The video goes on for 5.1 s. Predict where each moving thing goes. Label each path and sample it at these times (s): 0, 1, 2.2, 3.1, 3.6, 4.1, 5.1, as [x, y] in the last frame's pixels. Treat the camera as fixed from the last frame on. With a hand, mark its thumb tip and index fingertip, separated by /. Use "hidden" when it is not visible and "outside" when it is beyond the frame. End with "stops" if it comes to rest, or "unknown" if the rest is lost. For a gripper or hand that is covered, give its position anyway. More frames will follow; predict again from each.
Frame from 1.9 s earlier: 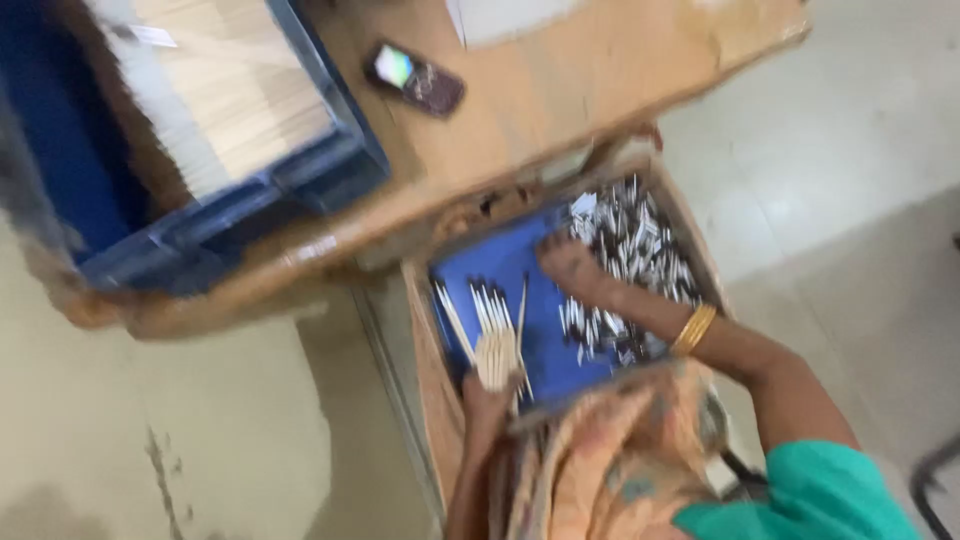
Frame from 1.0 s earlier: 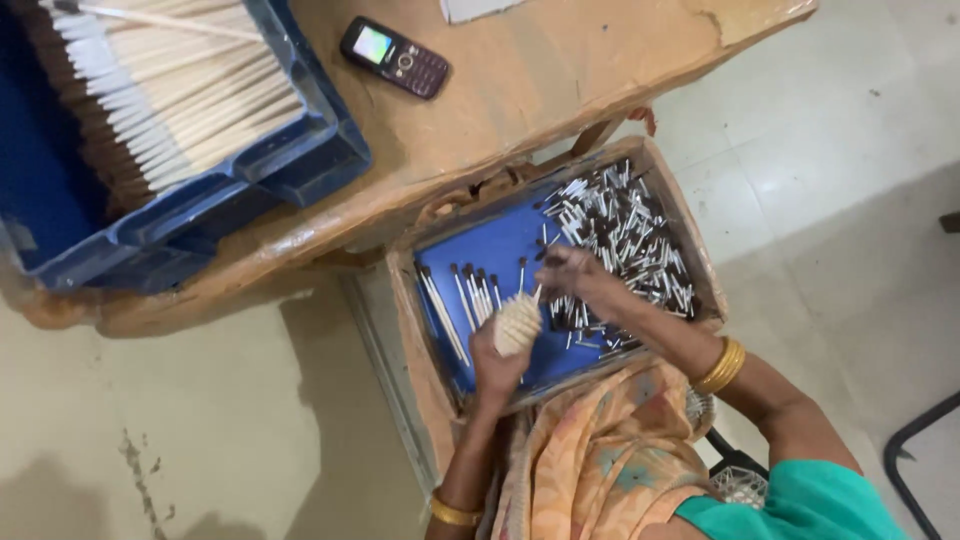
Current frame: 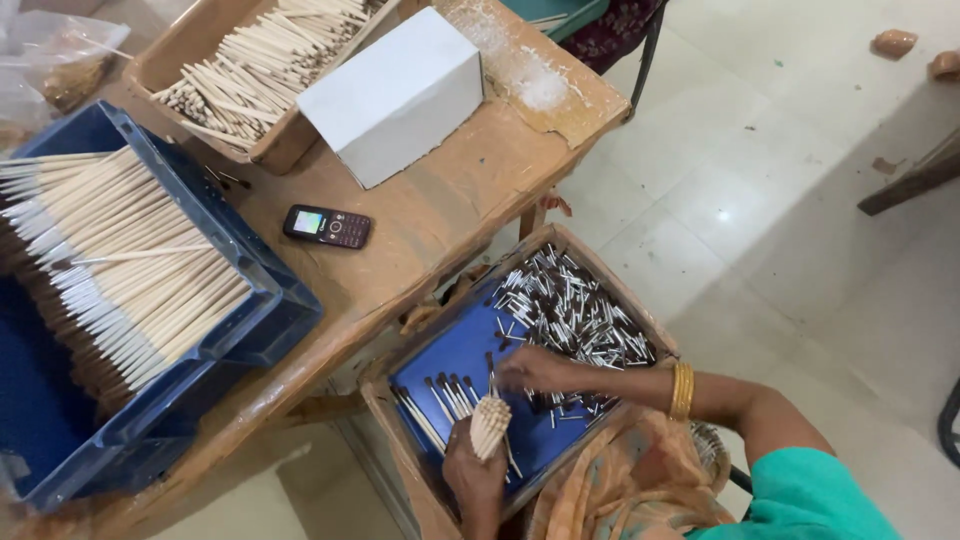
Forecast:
bundle of wooden brush handles: [489, 428] [462, 414] [464, 449] [493, 436] [456, 440] [459, 436] [493, 439]
left hand: [498, 434]/[480, 416] [493, 415]/[480, 406] [487, 446]/[477, 439] [494, 440]/[481, 427] [483, 435]/[477, 428] [490, 429]/[486, 425] [487, 456]/[478, 434]
right hand: [503, 380]/[502, 381] [519, 328]/[515, 323] [507, 331]/[494, 317] [488, 371]/[492, 373] [481, 351]/[483, 349] [494, 362]/[493, 365] [492, 339]/[476, 332]

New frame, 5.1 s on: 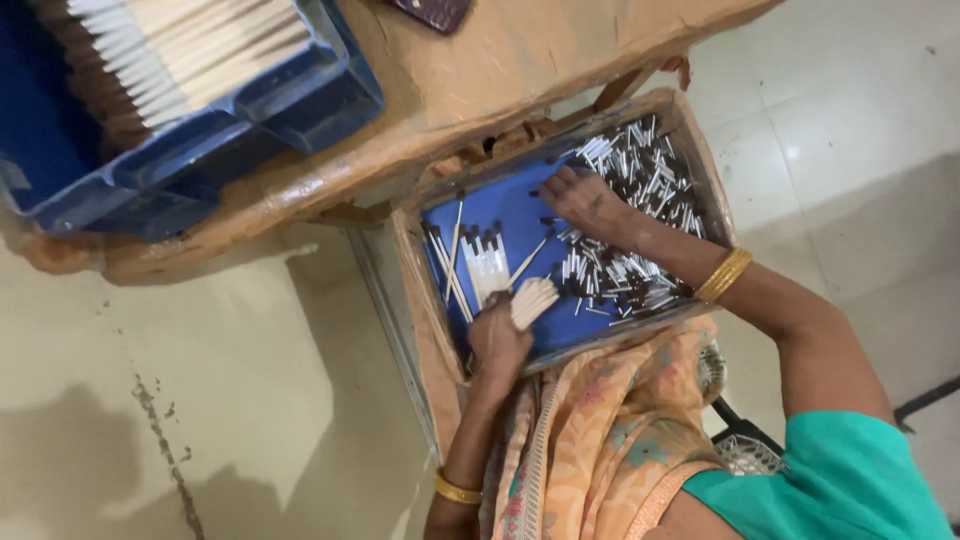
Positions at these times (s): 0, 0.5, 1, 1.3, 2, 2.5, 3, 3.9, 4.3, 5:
bundle of wooden brush handles: [531, 303] [494, 290] [507, 288] [532, 300] [503, 283] [518, 282] [489, 304] [527, 303] [482, 302] [518, 293]
left hand: [521, 317]/[517, 293] [530, 294]/[527, 284] [540, 292]/[533, 286] [528, 309]/[522, 291] [535, 289]/[528, 276] [549, 286]/[540, 277] [515, 310]/[508, 301] [541, 306]/[538, 292] [510, 309]/[502, 301] [545, 294]/[539, 286]
right hand: [567, 202]/[552, 188] [563, 234]/[559, 233] [560, 247]/[559, 248] [557, 233]/[557, 217] [575, 214]/[572, 216] [573, 229]/[575, 231] [571, 220]/[562, 206] [555, 258]/[552, 257] [583, 202]/[572, 189] [557, 245]/[559, 247]

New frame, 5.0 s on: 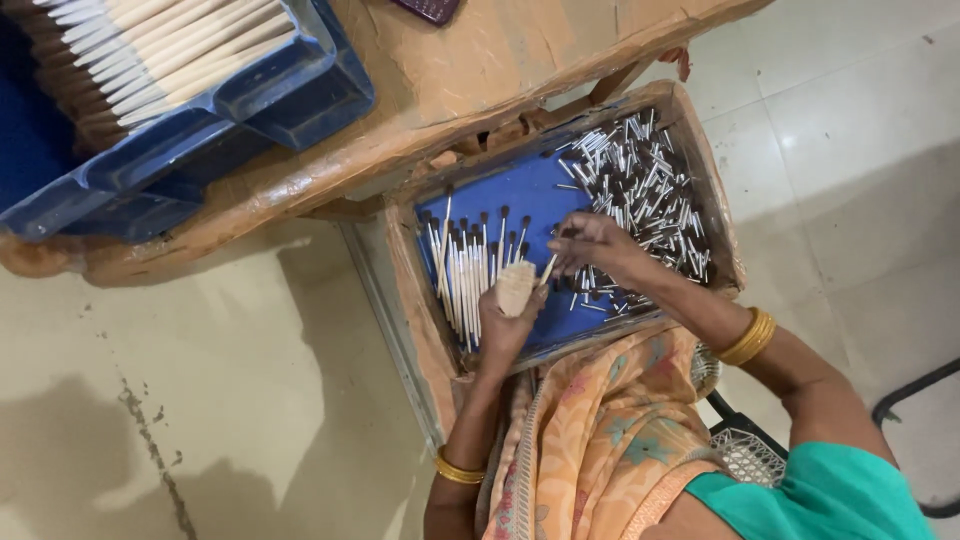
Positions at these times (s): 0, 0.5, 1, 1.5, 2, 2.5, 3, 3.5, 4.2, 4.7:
bundle of wooden brush handles: [514, 289] [483, 296] [497, 290] [477, 299] [486, 291] [514, 306] [475, 299] [490, 296] [471, 302] [490, 298]
left hand: [542, 291]/[536, 282] [509, 300]/[498, 288] [528, 292]/[527, 285] [502, 306]/[490, 290] [516, 294]/[518, 284] [514, 309]/[510, 290] [506, 300]/[500, 287] [527, 299]/[525, 289] [501, 303]/[491, 284] [525, 304]/[524, 294]
right hand: [555, 241]/[556, 242] [553, 201]/[556, 195] [555, 240]/[552, 250] [559, 178]/[554, 163] [552, 227]/[548, 234] [539, 246]/[544, 248] [559, 227]/[548, 206] [549, 248]/[549, 246] [530, 220]/[533, 214] [547, 255]/[545, 258]

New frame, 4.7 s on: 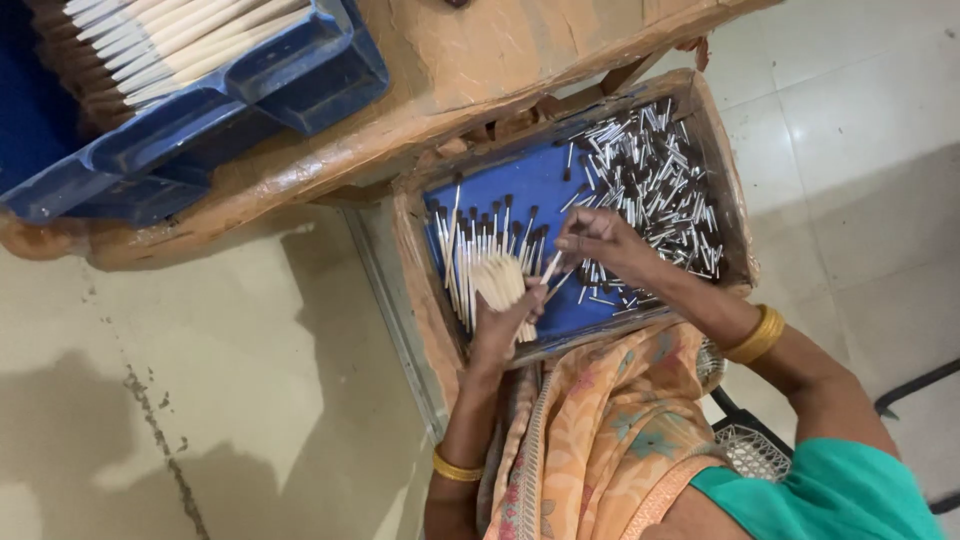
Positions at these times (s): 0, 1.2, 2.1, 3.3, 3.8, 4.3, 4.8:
bundle of wooden brush handles: [501, 285] [504, 282] [488, 275] [499, 270] [515, 298] [491, 280] [514, 268]
left hand: [537, 292]/[536, 282] [541, 287]/[529, 280] [517, 275]/[520, 261] [525, 271]/[527, 262] [522, 297]/[518, 291] [517, 281]/[518, 280] [544, 266]/[547, 258]
right hand: [561, 242]/[559, 245] [568, 232]/[565, 235] [555, 210]/[551, 209] [569, 200]/[565, 204] [557, 230]/[562, 239] [593, 165]/[584, 155] [585, 206]/[580, 208]

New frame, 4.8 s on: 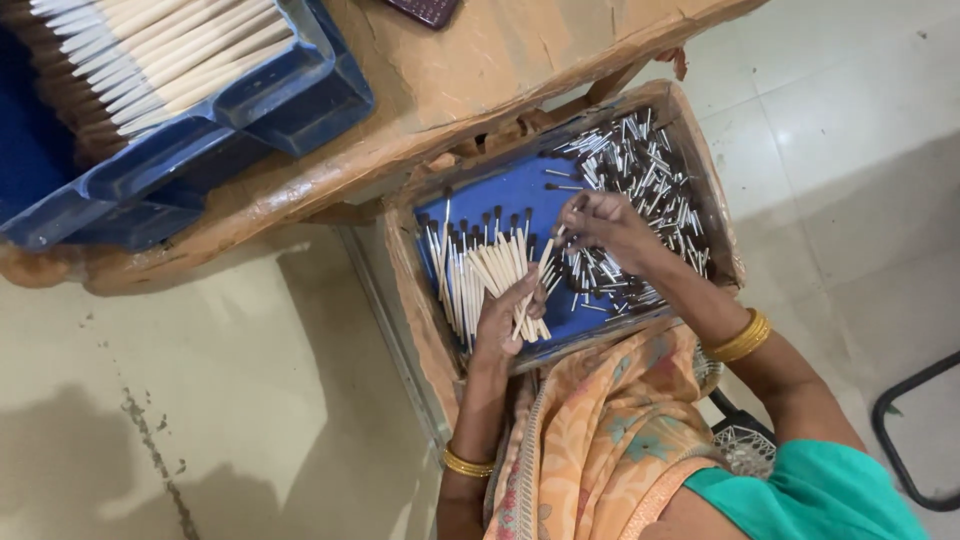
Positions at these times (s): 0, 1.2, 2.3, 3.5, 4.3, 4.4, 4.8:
bundle of wooden brush handles: [504, 279] [495, 286] [485, 296] [481, 292] [475, 310] [472, 302] [487, 293]
left hand: [533, 276]/[535, 267] [520, 284]/[523, 273] [511, 295]/[515, 282] [513, 289]/[515, 274] [494, 314]/[494, 305] [491, 302]/[493, 296] [513, 288]/[517, 273]
right hand: [569, 215]/[565, 217] [555, 217]/[552, 225] [543, 232]/[540, 238] [549, 224]/[543, 227] [569, 221]/[553, 205] [554, 208]/[551, 196] [549, 226]/[544, 228]

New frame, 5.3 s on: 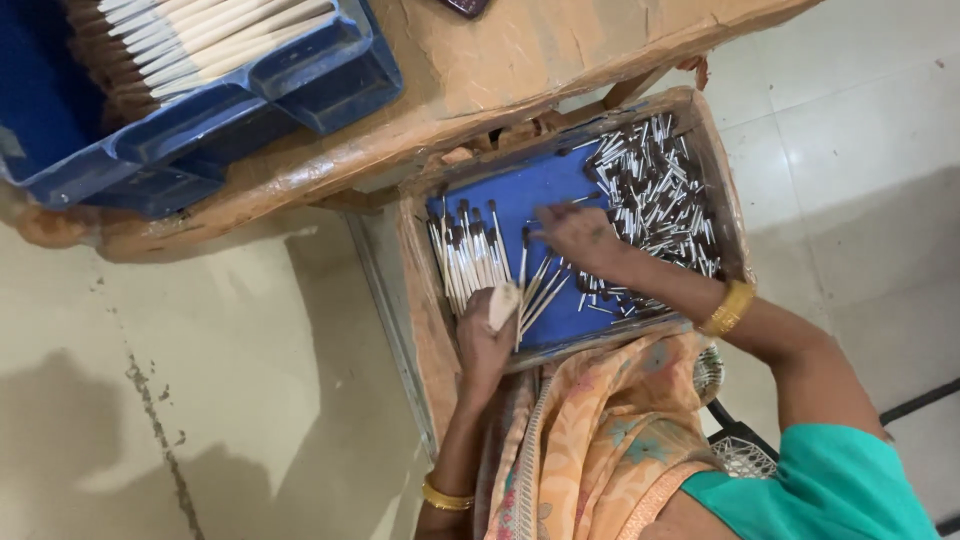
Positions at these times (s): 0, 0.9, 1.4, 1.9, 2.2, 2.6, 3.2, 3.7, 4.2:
bundle of wooden brush handles: [502, 306] [521, 302] [485, 295] [501, 294] [521, 295] [499, 300] [495, 291] [512, 300] [484, 295]
left hand: [509, 307]/[507, 291] [535, 303]/[533, 289] [515, 291]/[515, 274] [537, 296]/[538, 283] [523, 299]/[522, 277] [503, 309]/[499, 285] [523, 289]/[531, 278] [515, 301]/[513, 290] [515, 288]/[514, 270]
right hand: [543, 239]/[543, 228] [557, 253]/[555, 257] [553, 218]/[554, 209] [557, 245]/[555, 249] [568, 244]/[554, 227] [578, 234]/[562, 217] [565, 229]/[559, 235] [550, 266]/[548, 252] [549, 231]/[548, 229]

